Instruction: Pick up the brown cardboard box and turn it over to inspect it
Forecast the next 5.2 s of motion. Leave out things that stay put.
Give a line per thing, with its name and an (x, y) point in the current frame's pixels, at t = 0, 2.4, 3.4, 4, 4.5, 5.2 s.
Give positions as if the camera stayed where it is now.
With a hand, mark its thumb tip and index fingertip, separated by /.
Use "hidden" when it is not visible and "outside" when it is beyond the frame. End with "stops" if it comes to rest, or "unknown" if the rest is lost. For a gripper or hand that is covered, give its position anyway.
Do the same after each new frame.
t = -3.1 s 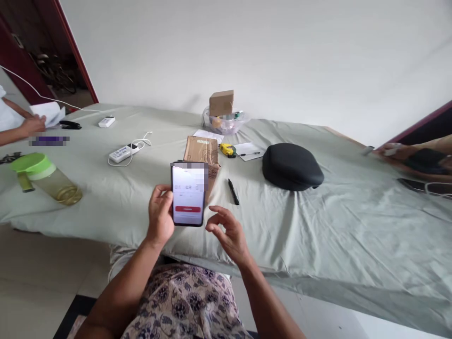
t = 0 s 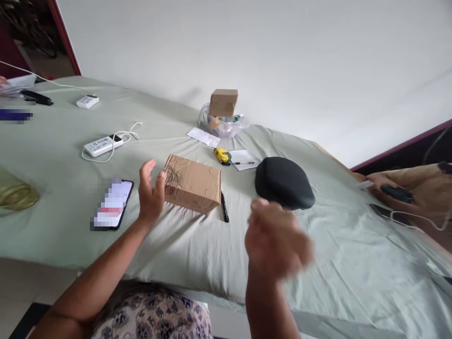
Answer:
brown cardboard box with scribbles: (192, 185) (199, 176) (194, 178) (196, 184) (201, 186) (197, 189)
left hand: (162, 172)/(155, 162) (167, 185)/(167, 173) (183, 189)/(169, 168) (179, 186)/(166, 164) (179, 189)/(167, 167) (177, 190)/(168, 172)

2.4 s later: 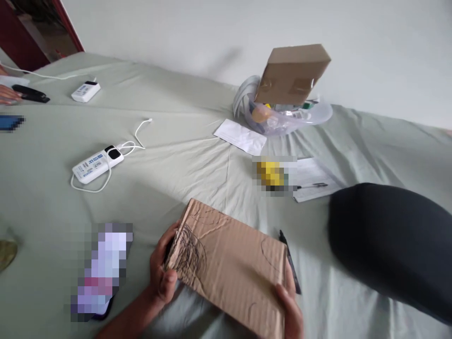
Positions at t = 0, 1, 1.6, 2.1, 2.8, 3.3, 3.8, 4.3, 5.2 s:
brown cardboard box with scribbles: (227, 268) (214, 273) (220, 305) (227, 316) (222, 324) (208, 322) outside outside outside
left hand: (167, 274)/(173, 230) (196, 277)/(178, 214) (189, 273)/(173, 211) (188, 280)/(173, 221) (186, 283)/(174, 228) (175, 260)/(154, 222) (202, 309)/(199, 259) (185, 325)/(182, 257) (185, 315)/(179, 253)

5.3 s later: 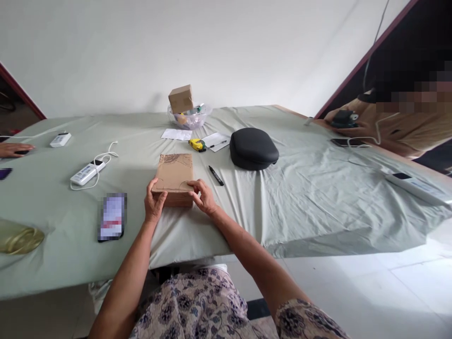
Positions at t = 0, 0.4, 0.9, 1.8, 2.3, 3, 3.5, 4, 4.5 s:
brown cardboard box with scribbles: (174, 179) (174, 178) (175, 179) (179, 175) (182, 175) (171, 176) (171, 175) (174, 173) (179, 168)
left hand: (165, 191)/(156, 180) (168, 192)/(157, 179) (165, 190)/(153, 178) (182, 198)/(162, 179) (165, 191)/(163, 179) (166, 190)/(160, 178) (178, 195)/(170, 181) (157, 187)/(146, 179) (166, 191)/(151, 179)
right hand: (189, 192)/(185, 184) (189, 193)/(186, 185) (185, 195)/(185, 185) (189, 186)/(188, 177) (205, 175)/(205, 170) (185, 194)/(183, 189) (185, 191)/(184, 186) (198, 182)/(199, 167) (193, 191)/(198, 172)

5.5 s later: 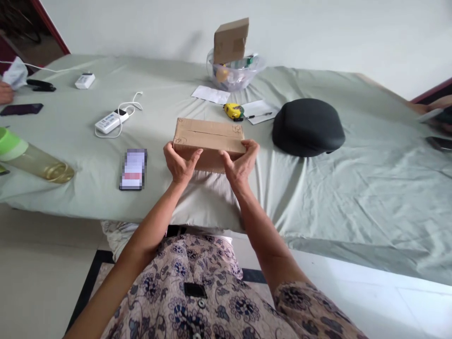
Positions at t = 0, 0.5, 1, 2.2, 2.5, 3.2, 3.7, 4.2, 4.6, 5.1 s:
brown cardboard box with scribbles: (209, 144) (206, 142) (202, 134) (206, 139) (206, 140) (205, 133) (209, 134) (208, 134) (197, 130) (216, 121)
left hand: (200, 149)/(174, 141) (178, 145)/(170, 136) (177, 156)/(174, 152) (200, 151)/(191, 142) (190, 148)/(185, 140) (182, 154)/(177, 150) (190, 152)/(176, 145) (196, 153)/(176, 146) (182, 150)/(169, 134) (210, 139)/(213, 124)
right hand: (220, 151)/(240, 141) (241, 151)/(237, 141) (216, 161)/(221, 156) (214, 148)/(218, 148) (234, 147)/(233, 144) (218, 156)/(225, 146) (224, 151)/(241, 139) (220, 149)/(242, 133) (222, 150)/(223, 149) (239, 144)/(241, 144)

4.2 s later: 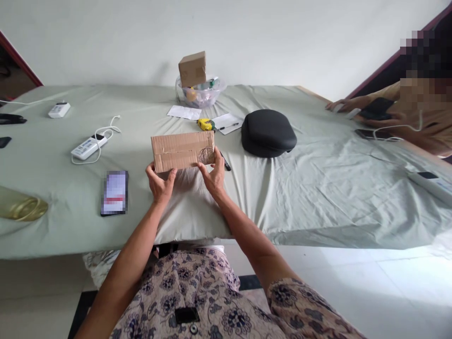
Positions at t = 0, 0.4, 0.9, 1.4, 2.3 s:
brown cardboard box with scribbles: (184, 151) (173, 149) (187, 139) (201, 142) (183, 156)
left hand: (175, 169)/(156, 165) (161, 168)/(146, 155) (184, 156)/(184, 142) (199, 172)/(208, 162) (199, 197)/(205, 190)
right hand: (196, 163)/(213, 147) (199, 163)/(200, 162) (212, 156)/(214, 156) (209, 169)/(227, 143) (211, 161)/(205, 161)

